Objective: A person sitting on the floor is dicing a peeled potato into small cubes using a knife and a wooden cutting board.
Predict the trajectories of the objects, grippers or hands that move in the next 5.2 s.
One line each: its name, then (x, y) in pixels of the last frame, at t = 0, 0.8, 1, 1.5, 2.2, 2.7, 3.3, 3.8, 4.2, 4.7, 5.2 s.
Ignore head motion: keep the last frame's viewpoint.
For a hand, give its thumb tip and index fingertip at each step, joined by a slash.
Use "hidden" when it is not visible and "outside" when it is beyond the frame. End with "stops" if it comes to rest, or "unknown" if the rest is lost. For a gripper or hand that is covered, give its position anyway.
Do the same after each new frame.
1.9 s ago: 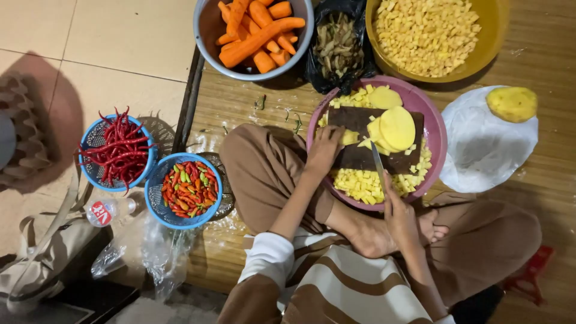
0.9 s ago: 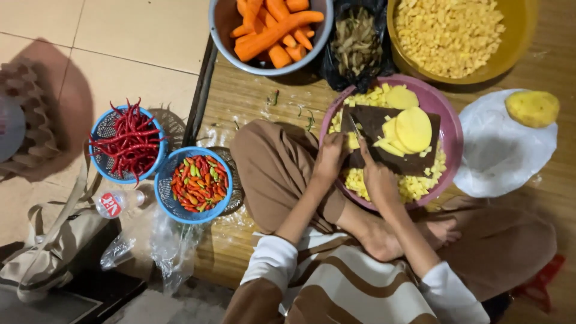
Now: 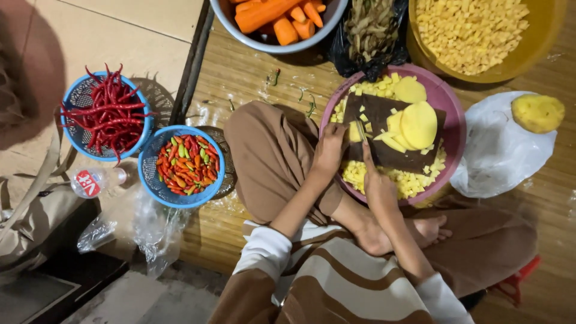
kitchen knife: (363, 135) (353, 130) (350, 127) (445, 181) (456, 188) (368, 152) (374, 142) (363, 141) (353, 138) (356, 134) (482, 186)
small bunch of potato strips: (391, 143) (391, 143) (391, 143) (387, 150) (408, 168) (347, 122) (359, 136) (352, 137) (348, 136) (348, 134) hidden
left hand: (348, 142)/(346, 125) (346, 144)/(343, 132) (346, 147)/(343, 134) (382, 153)/(379, 138) (407, 169)/(412, 168) (343, 131)/(341, 126) (352, 142)/(351, 140) (349, 142)/(350, 140) (343, 140)/(346, 139) (343, 142)/(347, 135) (407, 140)/(409, 123)
right hand: (371, 172)/(367, 141) (360, 166)/(354, 135) (359, 161)/(355, 133) (439, 204)/(455, 178) (447, 211)/(464, 189) (372, 180)/(369, 153) (385, 179)/(380, 150) (372, 176)/(365, 145) (362, 173)/(356, 145) (366, 169)/(361, 140) (465, 211)/(492, 188)

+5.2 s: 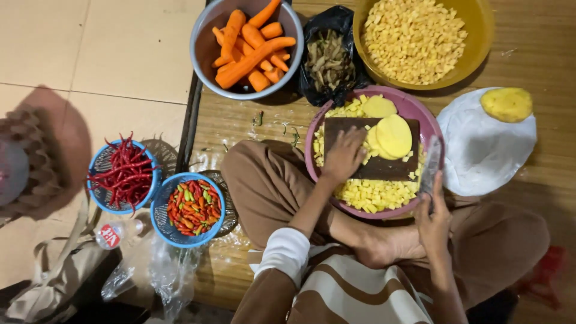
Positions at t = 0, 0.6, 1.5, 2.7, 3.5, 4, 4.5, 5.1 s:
kitchen knife: (429, 173) (442, 179) (430, 169) (365, 154) (346, 139) (343, 142) (344, 150) (342, 148)
round potato slice: (394, 136) (383, 127) (373, 134) (335, 145) (337, 145) (335, 144) (331, 154) (328, 168)
round potato slice: (380, 141) (377, 134) hidden hidden hidden hidden hidden (317, 173)
left hand: (365, 147)/(365, 133) (416, 142)/(411, 128) (374, 135)/(352, 122) (339, 138)/(329, 124) (325, 132)/(314, 126) (322, 131)/(318, 125) (323, 146)/(322, 140) (328, 171)/(312, 164)
right hand: (422, 199)/(438, 173) (433, 199)/(454, 177) (422, 196)/(437, 173) (371, 180)/(381, 154) (349, 165)/(358, 150) (346, 162)/(355, 153) (348, 173)/(354, 161) (348, 171)/(351, 152)

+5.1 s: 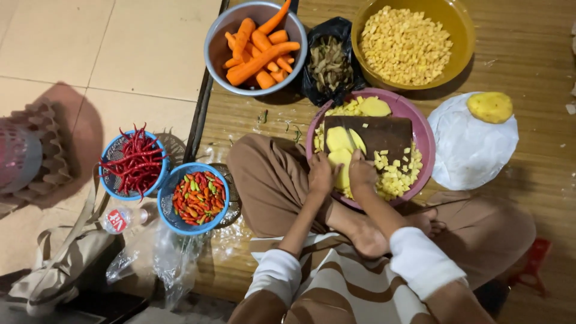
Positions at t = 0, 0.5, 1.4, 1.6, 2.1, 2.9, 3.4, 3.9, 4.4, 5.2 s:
kitchen knife: (354, 146) (377, 148) (365, 142) (360, 137) (359, 162) (361, 138) (356, 159) (354, 143) stops
round potato slice: (340, 166) (336, 154) (345, 140) (345, 140) (343, 140) (347, 141) (346, 139) (345, 141) stops
left hand: (341, 165)/(326, 159) (326, 154)/(322, 147) (336, 141)/(337, 132) (335, 142)/(337, 136) (335, 142)/(337, 135) (341, 143)/(341, 137) (342, 140)/(341, 132) (342, 142)/(342, 137) (343, 143)/(339, 143) (338, 145)/(335, 143)
right hand: (360, 167)/(362, 149) (380, 167)/(384, 159) (370, 164)/(372, 155) (364, 160)/(367, 150) (364, 178)/(367, 170) (363, 159)/(366, 152) (358, 167)/(360, 172) (357, 167)/(363, 152) (355, 158)/(359, 152) (356, 161)/(359, 155)

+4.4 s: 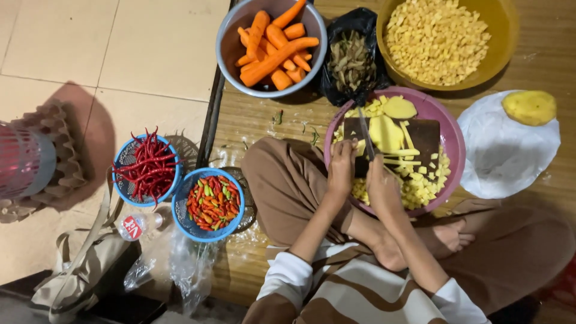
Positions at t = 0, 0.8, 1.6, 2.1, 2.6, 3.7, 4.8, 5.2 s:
kitchen knife: (368, 142) (368, 143) (359, 161) (378, 167) (402, 177) (356, 160) (370, 167) (364, 160)
round potato slice: (359, 148) (360, 149) (355, 147) (357, 142) (360, 149) (347, 155) (342, 142) (351, 155)
left hand: (358, 148)/(354, 147) (353, 149)/(350, 148) (345, 150)/(346, 147) (358, 148)/(355, 143) (361, 147)/(355, 143) (348, 161)/(344, 158) (342, 148)/(338, 147) (354, 163)/(346, 157)
right hand: (372, 166)/(376, 157) (372, 167)/(376, 160) (363, 197)/(371, 166) (381, 184)/(385, 178) (403, 197)/(407, 193) (369, 176)/(365, 170) (376, 181)/(377, 175) (373, 182)/(375, 171)

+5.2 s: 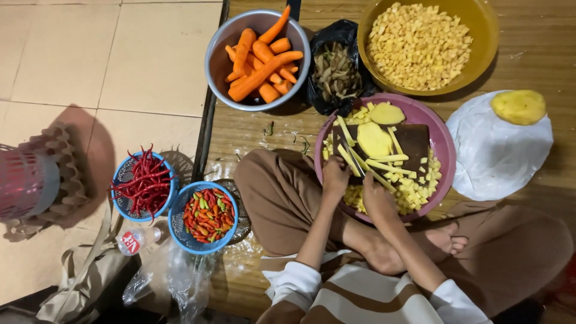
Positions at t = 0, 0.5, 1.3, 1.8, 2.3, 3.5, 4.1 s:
kitchen knife: (358, 165) (359, 167) (358, 172) (356, 168) (373, 164) (364, 167) (364, 154)
round potato slice: (374, 140) (374, 140) (374, 140) (374, 140) (374, 140) (345, 153) (349, 162)
left hand: (350, 168)/(342, 163) (351, 168)/(341, 159) (374, 132)/(368, 118) (352, 170)/(346, 161) (357, 166)/(345, 161) (336, 149)/(338, 135) (347, 160)/(345, 148)
right hand: (367, 186)/(369, 175) (368, 189)/(367, 175) (366, 190)/(367, 176) (363, 184)/(370, 176) (379, 179)/(383, 175) (371, 191)/(369, 184) (370, 176)/(373, 169)

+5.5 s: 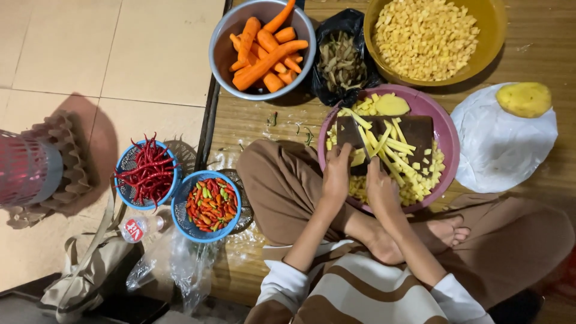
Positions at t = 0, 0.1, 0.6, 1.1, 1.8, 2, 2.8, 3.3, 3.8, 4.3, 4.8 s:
kitchen knife: (367, 150) (366, 149) (364, 150) (362, 162) (360, 149) (360, 163) (355, 155) (358, 156) (354, 152) (351, 158) (364, 172)
left hand: (348, 155)/(350, 153) (351, 151)/(344, 156) (354, 157)/(347, 156) (350, 155)/(344, 151) (354, 153)/(346, 154) (347, 153)/(342, 153) (344, 160)/(346, 157) (347, 160)/(344, 159) (350, 166)/(346, 160) (344, 169)/(345, 161) (350, 164)/(343, 161)
right hand: (371, 173)/(374, 158) (372, 175)/(375, 157) (370, 172)/(374, 161) (370, 185)/(371, 169) (366, 171)/(370, 158) (367, 168)/(363, 200) (358, 189)/(366, 169) (365, 176)/(370, 167) (362, 182)/(367, 159) (371, 188)/(366, 164) (376, 191)/(374, 180)

